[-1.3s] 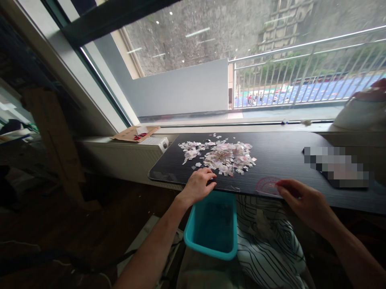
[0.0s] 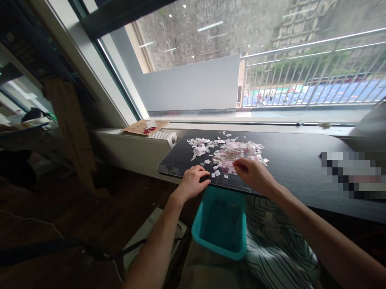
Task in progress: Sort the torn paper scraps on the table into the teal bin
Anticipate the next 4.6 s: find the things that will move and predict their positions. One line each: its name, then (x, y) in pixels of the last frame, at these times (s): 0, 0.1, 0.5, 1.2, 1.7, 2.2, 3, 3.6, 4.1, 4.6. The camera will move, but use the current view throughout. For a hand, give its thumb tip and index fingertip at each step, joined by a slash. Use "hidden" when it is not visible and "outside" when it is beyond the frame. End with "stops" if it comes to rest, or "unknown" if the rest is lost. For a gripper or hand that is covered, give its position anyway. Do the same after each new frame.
pink translucent protractor: (229, 167) (224, 166) (237, 169) (234, 168) (243, 171) (253, 170) (245, 176) (273, 182) (266, 184) (246, 171)
teal plastic bin: (221, 222) (221, 222) (221, 222) (221, 222) (220, 217) (216, 216) (219, 218) (202, 218) (212, 217) (217, 213)
striped cloth bag: (281, 241) (281, 241) (281, 241) (281, 241) (280, 245) (279, 244) (285, 248) (267, 242) (277, 248) (278, 245)
left hand: (209, 181)/(211, 176) (210, 181)/(211, 176) (209, 185)/(212, 176) (213, 193)/(215, 180) (255, 272)/(251, 249) (250, 265)/(243, 251) (255, 269)/(245, 257) (235, 256)/(230, 252) (239, 265)/(234, 257) (242, 261)/(239, 252)
right hand: (236, 168)/(234, 169) (234, 167)/(231, 170) (245, 170)/(242, 170) (240, 169)/(237, 171) (252, 173)/(248, 172) (261, 174)/(256, 173) (252, 178)/(248, 178) (283, 186)/(279, 185) (276, 186)/(272, 185) (255, 174)/(251, 173)

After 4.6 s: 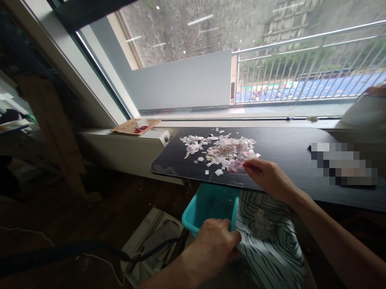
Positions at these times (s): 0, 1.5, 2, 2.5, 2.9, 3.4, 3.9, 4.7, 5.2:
pink translucent protractor: (239, 167) (276, 173) (284, 166) stops
striped cloth bag: (269, 236) (268, 238) (271, 238) (269, 244) (275, 243) (273, 248) (275, 250) (279, 253) (278, 252)
left hand: (236, 254)/(233, 245) (235, 255)/(235, 246) (236, 258)/(237, 253) (232, 249)/(232, 248) (235, 252)/(238, 247) (236, 250)/(240, 242) (230, 246)/(244, 227) (232, 248)/(248, 231) (234, 248)/(245, 242)
right hand: (247, 169)/(243, 168) (283, 179)/(278, 172) (286, 219)/(300, 232) (268, 214)/(285, 227) (292, 210)/(297, 217) (247, 208)/(242, 203) (255, 212)/(250, 214) (258, 231)/(255, 234) (258, 237)/(253, 239)

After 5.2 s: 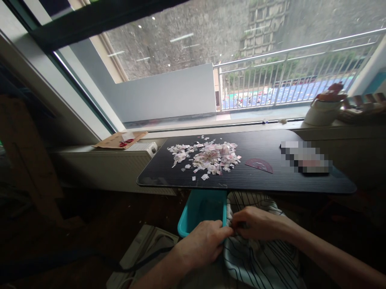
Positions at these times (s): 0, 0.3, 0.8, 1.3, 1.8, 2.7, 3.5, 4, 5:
pink translucent protractor: (259, 165) (259, 165) (259, 165) (259, 165) (256, 165) (239, 162) (234, 165) (231, 170) (229, 172)
teal plastic bin: (204, 214) (205, 212) (207, 212) (207, 211) (199, 219) (200, 218) (211, 217) (214, 216) (214, 215)
striped cloth bag: (261, 244) (262, 242) (259, 239) (260, 236) (256, 235) (256, 232) (268, 233) (271, 233) (271, 232)
left hand: (222, 247)/(232, 240) (224, 242)/(232, 239) (223, 244)/(236, 238) (223, 242)/(229, 239) (223, 261)/(223, 247) (225, 263)/(224, 250) (243, 261)/(234, 253) (246, 260)/(238, 251) (245, 256)/(238, 249)
right hand: (243, 233)/(240, 236) (249, 224)/(240, 218) unknown

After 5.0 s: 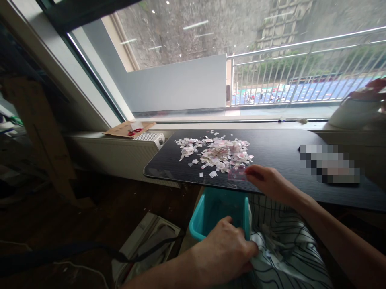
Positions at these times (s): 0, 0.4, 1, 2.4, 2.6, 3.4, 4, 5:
pink translucent protractor: (241, 173) (240, 173) (242, 172) (236, 180) (234, 181) (221, 170) (231, 172) (228, 172)
teal plastic bin: (221, 216) (219, 216) (218, 216) (221, 214) (219, 214) (189, 216) (185, 214) (186, 214)
striped cloth bag: (285, 243) (284, 243) (283, 242) (286, 245) (283, 242) (247, 233) (242, 233) (242, 233)
left hand: (253, 265)/(245, 256) (252, 264)/(244, 255) (251, 263)/(244, 254) (254, 259)/(247, 250) (251, 258)/(246, 248) (218, 251)/(214, 246) (213, 246)/(210, 243) (212, 244)/(211, 240)
right hand: (248, 176)/(246, 177) (248, 177)/(246, 178) (249, 173)/(247, 173) (242, 182)/(240, 183) (241, 181)/(239, 182) (230, 171)/(228, 173) (238, 174)/(238, 177) (235, 175)/(235, 179)

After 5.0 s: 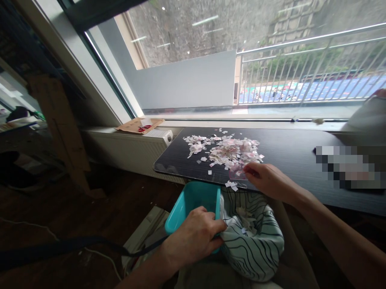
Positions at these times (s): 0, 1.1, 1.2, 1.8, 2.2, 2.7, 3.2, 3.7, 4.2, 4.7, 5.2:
pink translucent protractor: (239, 171) (241, 176) (241, 177) (251, 176) (249, 170) (252, 167) (275, 185) (240, 166) (244, 166) (244, 173) (241, 168)
teal plastic bin: (195, 210) (226, 212) (226, 212) (224, 212) (223, 210) (218, 210) (206, 208) (218, 210) (219, 211) stops
striped cloth bag: (252, 232) (292, 244) (292, 244) (290, 242) (289, 241) (282, 240) (264, 233) (282, 240) (284, 239) (287, 240) (288, 240)
left hand: (221, 241)/(220, 236) (258, 261)/(254, 251) (259, 260)/(254, 251) (258, 257)/(252, 248) (256, 257)/(250, 247) (249, 252)/(243, 243) (234, 239)/(231, 235) (250, 253)/(244, 245) (252, 254)/(245, 245) (254, 254)/(248, 245) (255, 255)/(249, 246)
right hand: (246, 174)/(246, 178) (249, 177)/(248, 181) (248, 178)/(246, 181) (258, 177)/(257, 179) (256, 173)/(255, 176) (259, 169)/(258, 173) (285, 187)/(285, 191) (247, 168)/(246, 171) (251, 169)/(249, 170) (252, 176)/(249, 176) (248, 171)/(247, 173)

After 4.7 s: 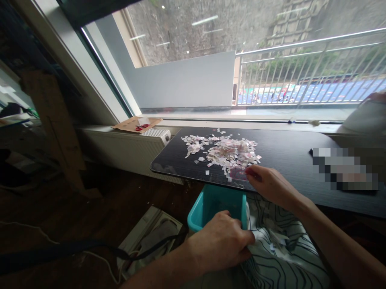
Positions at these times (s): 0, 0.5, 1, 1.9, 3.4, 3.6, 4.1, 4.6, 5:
pink translucent protractor: (241, 173) (238, 168) (237, 174) (255, 162) (266, 162) (272, 165) (268, 161) (263, 160) (267, 165)
teal plastic bin: (218, 210) (218, 210) (219, 211) (208, 209) (213, 211) stops
striped cloth bag: (282, 241) (283, 241) (284, 241) (270, 236) (275, 240) (276, 239) (272, 239) (274, 240) (274, 242)
left hand: (250, 254)/(244, 246) (251, 255)/(245, 247) (251, 255)/(245, 246) (238, 249)/(234, 242) (241, 246)/(238, 242) (242, 242)/(239, 240) (238, 242)/(238, 241) (240, 244)/(237, 243) (240, 245)/(238, 243)
right hand: (249, 176)/(246, 176) (245, 172)/(244, 173) (244, 175)/(242, 177) (263, 166)/(260, 165) (274, 165)/(271, 166) (280, 167)/(277, 168) (275, 165)/(271, 165) (273, 163)/(269, 163) (277, 166)/(274, 168)

